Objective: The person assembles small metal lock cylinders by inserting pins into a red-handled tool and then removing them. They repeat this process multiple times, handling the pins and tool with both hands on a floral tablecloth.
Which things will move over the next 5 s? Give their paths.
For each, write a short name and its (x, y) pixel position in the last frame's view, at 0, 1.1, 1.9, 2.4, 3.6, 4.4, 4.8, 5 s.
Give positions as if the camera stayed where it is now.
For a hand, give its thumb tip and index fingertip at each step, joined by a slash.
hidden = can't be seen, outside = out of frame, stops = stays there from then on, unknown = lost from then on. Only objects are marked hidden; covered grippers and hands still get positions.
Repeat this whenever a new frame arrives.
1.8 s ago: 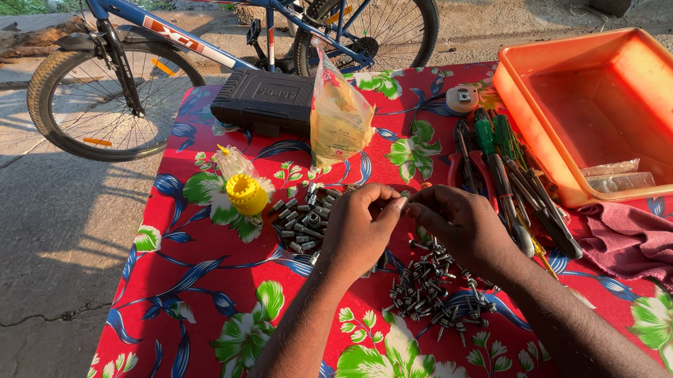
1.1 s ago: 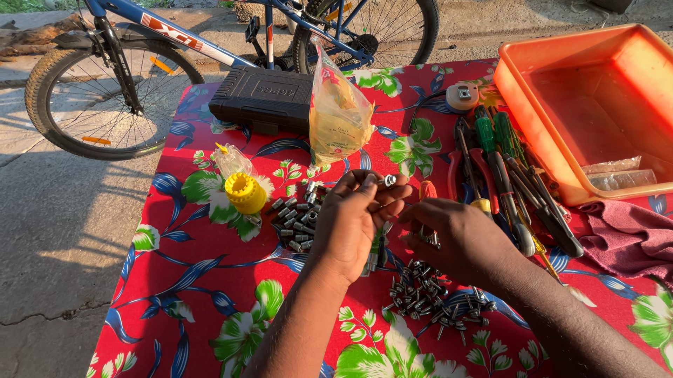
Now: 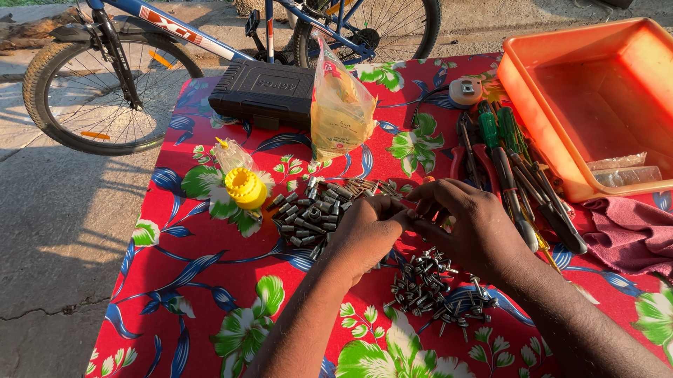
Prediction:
left hand: (410, 216)/(410, 221) (410, 221)/(410, 228) (406, 232)/(411, 227) (406, 224)/(408, 228) (407, 222)/(407, 224) (413, 220)/(407, 225) (414, 218)/(410, 210) (414, 211)/(418, 212)

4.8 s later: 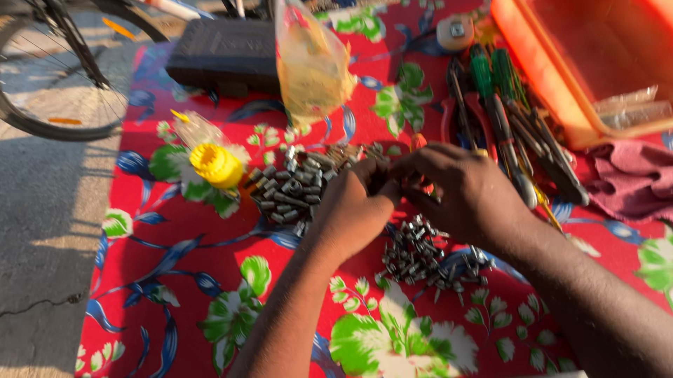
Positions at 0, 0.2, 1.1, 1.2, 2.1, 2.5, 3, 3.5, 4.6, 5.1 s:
left hand: (397, 185)/(393, 176) (397, 177)/(401, 177) (380, 154)/(386, 165) (391, 168)/(378, 176) (412, 185)/(392, 181) (376, 162)/(386, 164) (394, 163)/(393, 179) (399, 157)/(415, 177) (399, 157)/(409, 172) (396, 163)/(402, 165)
right hand: (401, 193)/(399, 168) (401, 191)/(399, 166) (411, 188)/(418, 174) (406, 197)/(409, 181) (415, 169)/(414, 160) (418, 194)/(430, 178) (429, 200)/(429, 187) (422, 171)/(423, 157) (437, 194)/(447, 189) (439, 172)/(442, 152)

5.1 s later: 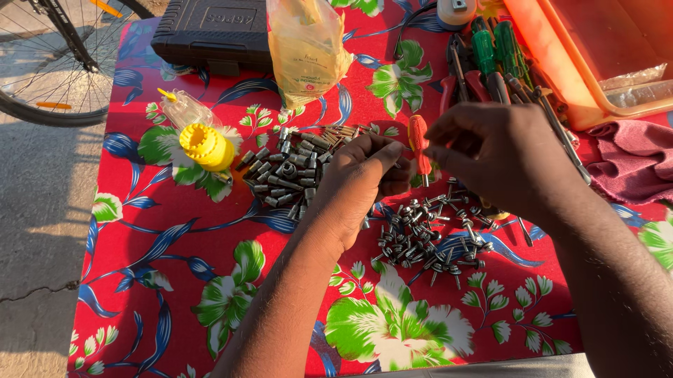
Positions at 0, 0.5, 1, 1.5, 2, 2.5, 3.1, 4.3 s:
handful of small metal nuts and bolts: hidden hidden hidden (360, 148) outside hidden hidden hidden
left hand: (393, 147)/(400, 150) (391, 139)/(395, 151) (389, 141)/(393, 150) (382, 147)/(386, 141) (328, 5)/outside (307, 36)/(302, 8) (382, 146)/(374, 137) (293, 31)/outside
right hand: (436, 154)/(439, 135) (447, 191)/(446, 172) (432, 187)/(433, 169) (415, 209)/(414, 194) (418, 209)/(423, 201) (424, 208)/(426, 201) (422, 200)/(429, 191) (420, 181)/(437, 186)

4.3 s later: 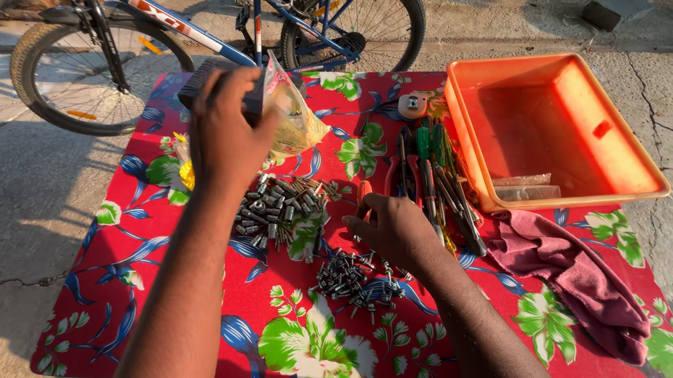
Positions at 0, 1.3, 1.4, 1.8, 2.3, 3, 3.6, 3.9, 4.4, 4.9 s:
left hand: (276, 107)/(255, 71) (312, 136)/(243, 67) (313, 136)/(242, 66) (309, 137)/(233, 68) (303, 143)/(182, 97) (303, 169)/(246, 125) (314, 180)/(307, 177) (320, 183)/(312, 180) (339, 237)/(346, 215) (353, 224)/(351, 213)
right hand: (348, 223)/(363, 230) (298, 16)/(280, 20) (292, 15)/(270, 17) (358, 192)/(366, 186) (322, 279)/(345, 235) (316, 283)/(312, 270) (348, 249)/(350, 236) (384, 226)/(383, 218) (395, 220)/(391, 211) (384, 219)/(384, 209)

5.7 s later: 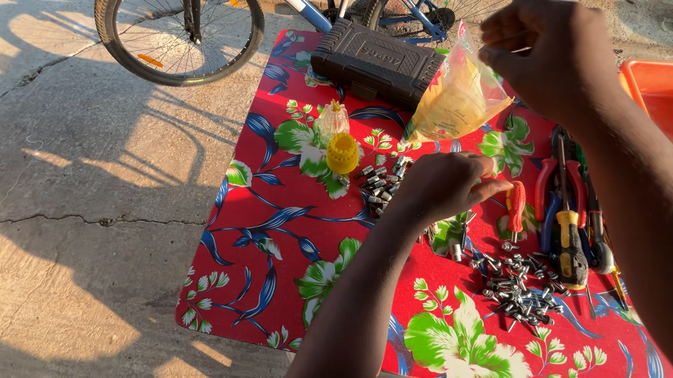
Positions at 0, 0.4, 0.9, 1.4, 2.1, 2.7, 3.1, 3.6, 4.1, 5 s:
left hand: (505, 189)/(477, 180) (489, 179)/(470, 174) (488, 180)/(467, 179) (492, 188)/(474, 182) (492, 200)/(476, 189) (494, 202)/(480, 190) (488, 184)/(472, 176) (488, 187)/(477, 179) (486, 189)/(478, 181) (498, 204)/(483, 194)
right hand: (486, 53)/(493, 30) (507, 263)/(506, 230) (475, 271)/(471, 251) (498, 249)/(501, 237) (508, 247)/(507, 231) (489, 248)/(490, 234) (532, 146)/(535, 138) (485, 51)/(488, 35) (520, 85)/(522, 76) (483, 277)/(487, 260)

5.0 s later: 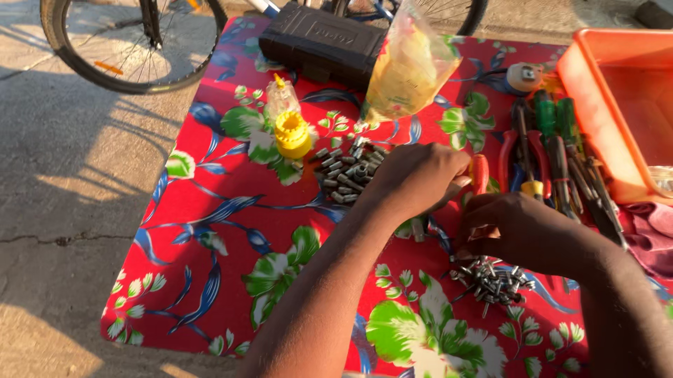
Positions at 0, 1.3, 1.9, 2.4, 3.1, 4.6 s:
small metal bolt: hidden hidden hidden (486, 194) (485, 177) (492, 171)
left hand: (469, 180)/(454, 171) (460, 178)/(442, 178) (460, 161)/(441, 165) (480, 183)/(476, 182) (486, 178)/(474, 181) (475, 172)/(479, 165)
right hand: (459, 258)/(462, 240) (462, 259)/(457, 248) (458, 250)/(457, 241) (499, 182)/(491, 183) (498, 184)/(493, 174) (502, 172)/(490, 182)

